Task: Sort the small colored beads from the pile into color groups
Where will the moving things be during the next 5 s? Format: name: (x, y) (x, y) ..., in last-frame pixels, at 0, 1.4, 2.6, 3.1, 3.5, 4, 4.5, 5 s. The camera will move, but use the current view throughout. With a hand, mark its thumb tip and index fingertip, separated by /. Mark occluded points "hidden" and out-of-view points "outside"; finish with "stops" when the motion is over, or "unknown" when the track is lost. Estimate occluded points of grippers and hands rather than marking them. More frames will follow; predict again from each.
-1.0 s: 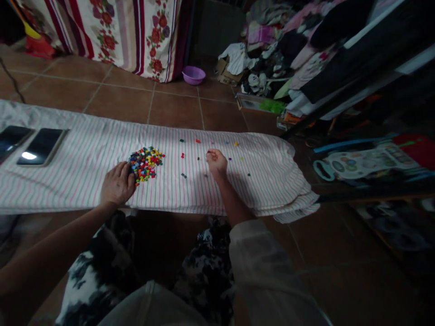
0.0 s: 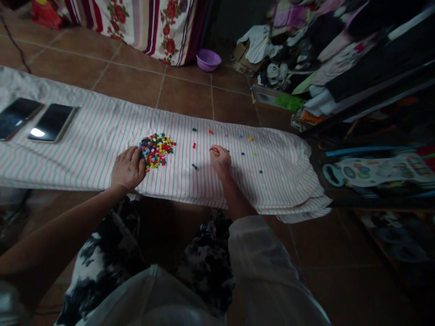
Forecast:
right hand: (212, 152)/(210, 149) (212, 152)/(213, 143) (162, 164)/(161, 154) (164, 164)/(159, 158) (160, 166)/(158, 160) (162, 164)/(160, 159) (166, 164)/(162, 159) (156, 157)/(150, 154)

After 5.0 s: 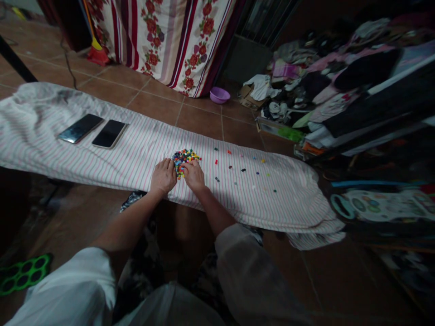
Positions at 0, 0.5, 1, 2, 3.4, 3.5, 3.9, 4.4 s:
brown bead: hidden hidden hidden (216, 173) hidden hidden (231, 167) (231, 167)

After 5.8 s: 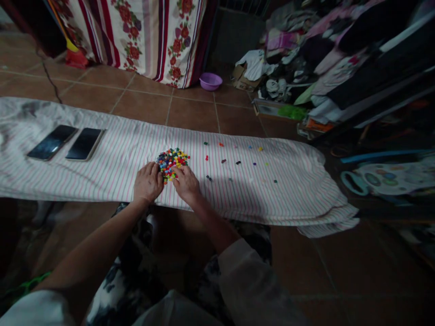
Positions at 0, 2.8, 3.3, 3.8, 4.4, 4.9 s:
right hand: (174, 179)/(170, 169) (186, 182)/(180, 176) (184, 184)/(178, 178) (187, 170)/(184, 164) (184, 167)/(182, 163) (184, 168)/(185, 167)

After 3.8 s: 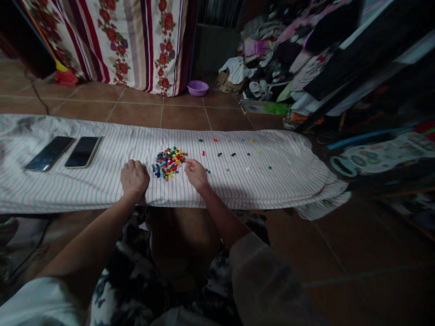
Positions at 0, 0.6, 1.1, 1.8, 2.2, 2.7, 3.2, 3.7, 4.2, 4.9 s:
brown bead: hidden (183, 161) (184, 162) (215, 155) (225, 156) stops
right hand: (187, 167)/(183, 161) (184, 164)/(181, 160) (184, 164)/(185, 164) (216, 158)/(212, 154) (228, 158)/(224, 154) (225, 157)/(220, 154) (222, 154)/(218, 151) (185, 162)/(180, 159) stops

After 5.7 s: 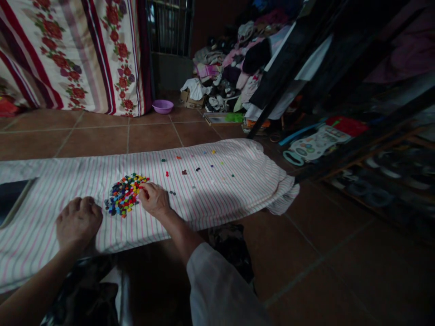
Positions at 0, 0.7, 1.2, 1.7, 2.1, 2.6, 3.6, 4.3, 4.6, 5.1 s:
red bead: (139, 189) (167, 174) stops
green bead: hidden hidden hidden hidden hidden hidden (147, 188) (165, 161) stops
right hand: (141, 190)/(139, 187) (170, 176)/(166, 175) (170, 176)/(168, 172) (167, 176)/(165, 174) (168, 177)/(165, 172) (153, 182)/(149, 176) (147, 189)/(144, 186) (168, 162)/(164, 161) stops

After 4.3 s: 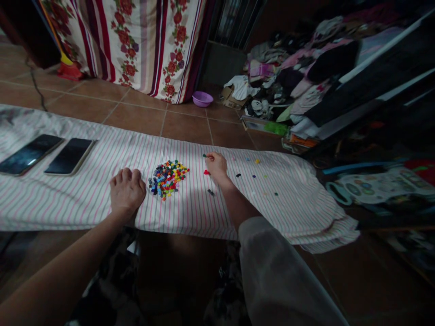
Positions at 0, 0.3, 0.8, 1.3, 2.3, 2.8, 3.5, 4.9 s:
red bead: hidden hidden hidden hidden (189, 170) (211, 166) (205, 169) (206, 170)
right hand: (209, 159)/(206, 157) (208, 159)/(205, 154) (207, 158)/(204, 154) (198, 165)/(193, 160) (188, 173)/(186, 171) (212, 167)/(208, 166) (202, 174)/(201, 170) (187, 175)/(182, 170)

